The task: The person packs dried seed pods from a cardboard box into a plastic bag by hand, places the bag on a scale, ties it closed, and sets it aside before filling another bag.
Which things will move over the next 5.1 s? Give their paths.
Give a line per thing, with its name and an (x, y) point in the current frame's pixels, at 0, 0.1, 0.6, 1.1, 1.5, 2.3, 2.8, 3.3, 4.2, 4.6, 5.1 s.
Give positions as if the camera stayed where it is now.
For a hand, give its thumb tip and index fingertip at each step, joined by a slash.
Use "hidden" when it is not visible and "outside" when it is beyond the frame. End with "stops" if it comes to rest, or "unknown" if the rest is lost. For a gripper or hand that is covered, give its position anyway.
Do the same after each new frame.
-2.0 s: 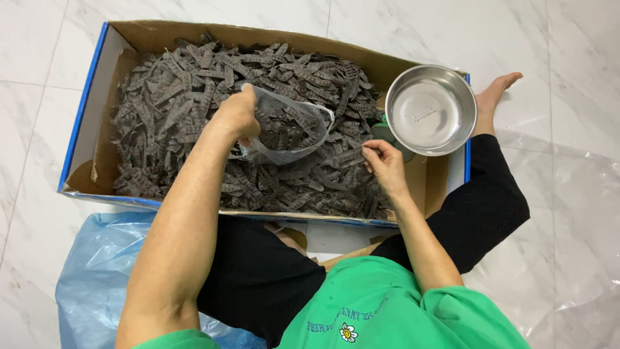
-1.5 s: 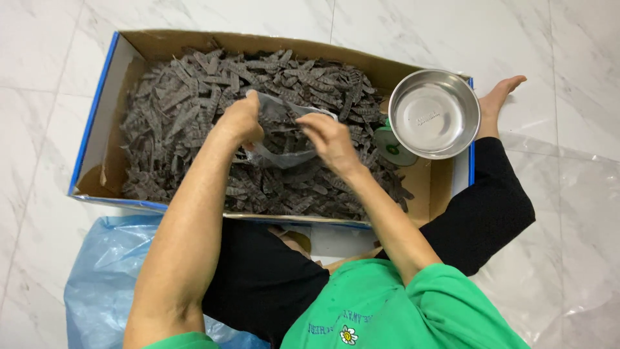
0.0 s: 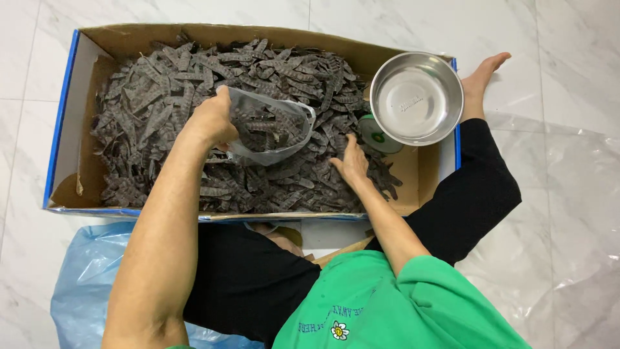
clear plastic bag: (269, 128) (270, 129) (269, 128) (265, 141) (264, 130) (276, 125) (393, 68) (420, 92) (417, 95) (422, 96) (427, 97)
handful of dried seed pods: (341, 145) (345, 149) (358, 112) (241, 114) hidden hidden hidden hidden hidden hidden hidden
left hand: (228, 134)/(222, 97) (226, 135)/(221, 97) (226, 135)/(220, 98) (228, 139)/(224, 102) (226, 138)/(224, 100) (281, 91)/(276, 66) (249, 58)/(226, 13) (253, 62)/(230, 9) (256, 71)/(230, 19) (259, 73)/(235, 20) (261, 76)/(236, 23)
right hand: (331, 162)/(349, 135) (338, 161)/(351, 137) (337, 124)/(353, 93) (251, 114)/(230, 90) (269, 115)/(269, 83) (272, 96)/(272, 103) (430, 14)/(425, 16) (469, 48)/(464, 52) (450, 67)/(452, 68) (466, 78)/(489, 70) (313, 205)/(309, 160)

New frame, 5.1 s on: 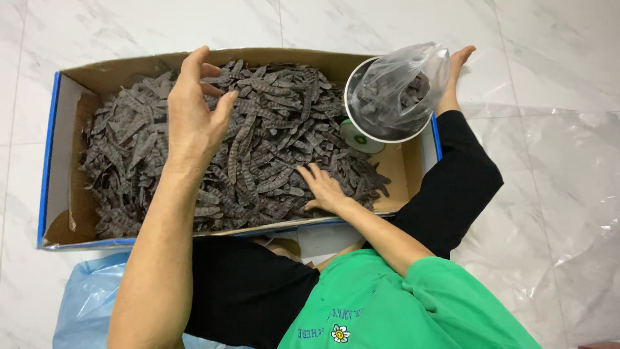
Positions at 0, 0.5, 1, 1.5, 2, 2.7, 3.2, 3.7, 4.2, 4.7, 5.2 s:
clear plastic bag: (395, 92) (395, 92) (411, 99) (386, 101) (377, 104) (386, 101) (396, 98) (390, 106) (392, 102) (333, 99) (268, 178)
few long dried seed pods: hidden hidden (358, 172) (421, 36) (397, 76) (394, 85) (394, 85) hidden hidden hidden hidden
small bunch of dried seed pods: hidden hidden hidden hidden hidden hidden (333, 187) (401, 80) hidden hidden hidden
left hand: (234, 94)/(203, 48) (308, 108)/(304, 87) (414, 81)/(410, 58) (368, 61)/(367, 71) (349, 61)/(352, 64) (363, 78)/(362, 80) (368, 72)/(367, 75) (363, 72)/(362, 76) (361, 72)/(360, 76) (291, 69)/(290, 75) (240, 175)/(238, 171)
right hand: (308, 210)/(298, 167) (316, 194)/(312, 181) (355, 181)/(353, 168) (434, 64)/(449, 44) (410, 95)/(418, 81) (388, 114)/(388, 110) (334, 198)/(331, 198) (416, 95)/(413, 85) (428, 87)/(454, 71) (389, 102)/(391, 100) (293, 172)/(293, 166)

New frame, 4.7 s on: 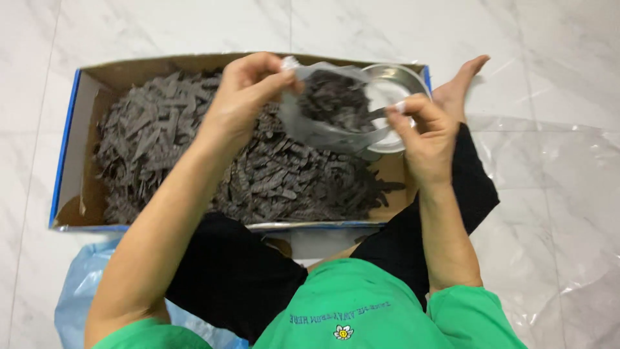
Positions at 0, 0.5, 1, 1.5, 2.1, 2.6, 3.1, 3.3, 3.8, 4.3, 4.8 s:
clear plastic bag: (331, 109) (270, 180) (276, 195) (289, 196) (289, 184) (294, 178) (284, 181) (286, 182) (304, 190) (592, 166) (493, 198)
left hand: (291, 78)/(291, 83) (244, 176)/(242, 172) (273, 188)/(281, 158) (276, 180)/(278, 176) (284, 177)/(279, 178) (283, 170)/(281, 171) (296, 183)/(297, 176) (291, 174)/(292, 166) (291, 170)/(287, 155) (279, 170)/(275, 158) (272, 181)/(266, 174)
right hand: (389, 114)/(391, 112) (294, 176)/(295, 171) (283, 190)/(279, 184) (288, 178)/(293, 180) (291, 172)/(291, 177) (308, 183)/(308, 179) (300, 184)/(303, 179) (301, 182)/(305, 178) (306, 166)/(303, 168) outside (531, 194)/(525, 193)

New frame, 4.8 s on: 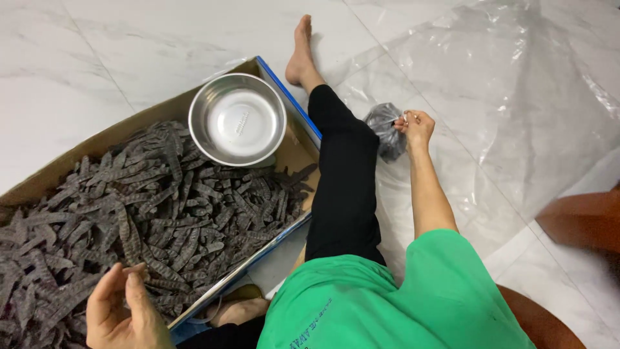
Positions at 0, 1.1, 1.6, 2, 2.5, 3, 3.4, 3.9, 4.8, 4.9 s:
clear plastic bag: (386, 131) (363, 106) (353, 105) (325, 100) stops
clear plastic bag: hidden hidden hidden hidden hidden hidden hidden (85, 333) (157, 241) (157, 207)
left hand: (131, 277)/(125, 273) (110, 326)/(101, 327) (125, 314)/(115, 308) outside/(65, 341) (154, 229)/(154, 231) (167, 279)/(169, 281) outside outside (169, 247)/(95, 211) (157, 255)/(155, 214)
right hand: (409, 110)/(405, 112) (379, 95)/(374, 95) (364, 101)/(364, 98) (347, 92)/(344, 86) (328, 193)/(326, 189) (278, 215)/(276, 212) (214, 289)/(211, 287) (136, 311)/(101, 259) (148, 222)/(146, 213) (158, 210)/(158, 203)

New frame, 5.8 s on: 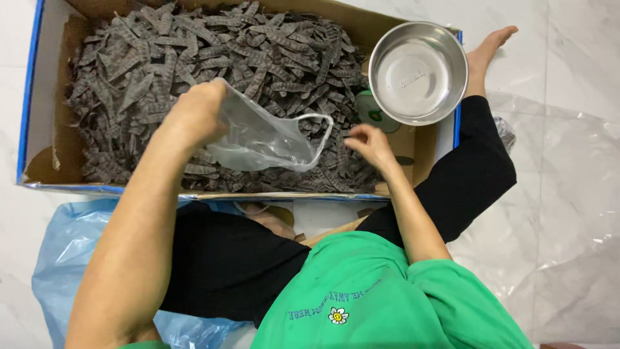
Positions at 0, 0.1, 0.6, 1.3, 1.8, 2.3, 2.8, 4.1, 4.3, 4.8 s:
clear plastic bag: (266, 138) (266, 127) (274, 119) (272, 119) (268, 116) (269, 116) (286, 125) (279, 144) stops
handful of dried seed pods: hidden hidden hidden hidden hidden (325, 151) (360, 99) (275, 143) stops
left hand: (219, 124)/(223, 96) (216, 123)/(221, 96) (223, 113)/(226, 80) (218, 110)/(221, 86) (220, 115)/(220, 89) (220, 115)/(218, 89) (245, 133)/(244, 101) (237, 148)/(239, 125) stops
right hand: (345, 141)/(349, 133) (344, 152)/(355, 143) (334, 167)/(346, 163) (364, 160)/(373, 151) (315, 166)/(319, 132) (325, 162)/(328, 154) (349, 114)/(342, 100) (351, 170)/(353, 164) (342, 191)/(347, 176) (352, 172)/(357, 163)

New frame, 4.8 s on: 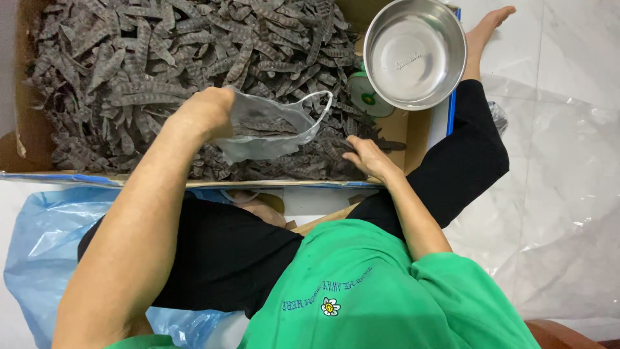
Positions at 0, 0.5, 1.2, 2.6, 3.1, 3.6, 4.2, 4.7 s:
handful of dried seed pods: (343, 151) (334, 107) (272, 115) hidden hidden hidden hidden hidden
left hand: (222, 132)/(224, 109) (232, 133)/(234, 94) (224, 131)/(227, 96) (219, 129)/(221, 101) (219, 130)/(223, 99) (219, 131)/(221, 102) (220, 129)/(222, 103) (230, 129)/(234, 95)
right hand: (345, 156)/(349, 146) (334, 128)/(328, 115) (293, 124)/(290, 113) (364, 140)/(366, 141) (337, 119)/(347, 121) (353, 139)/(356, 123) (360, 135)/(357, 115) (362, 127)/(368, 111)

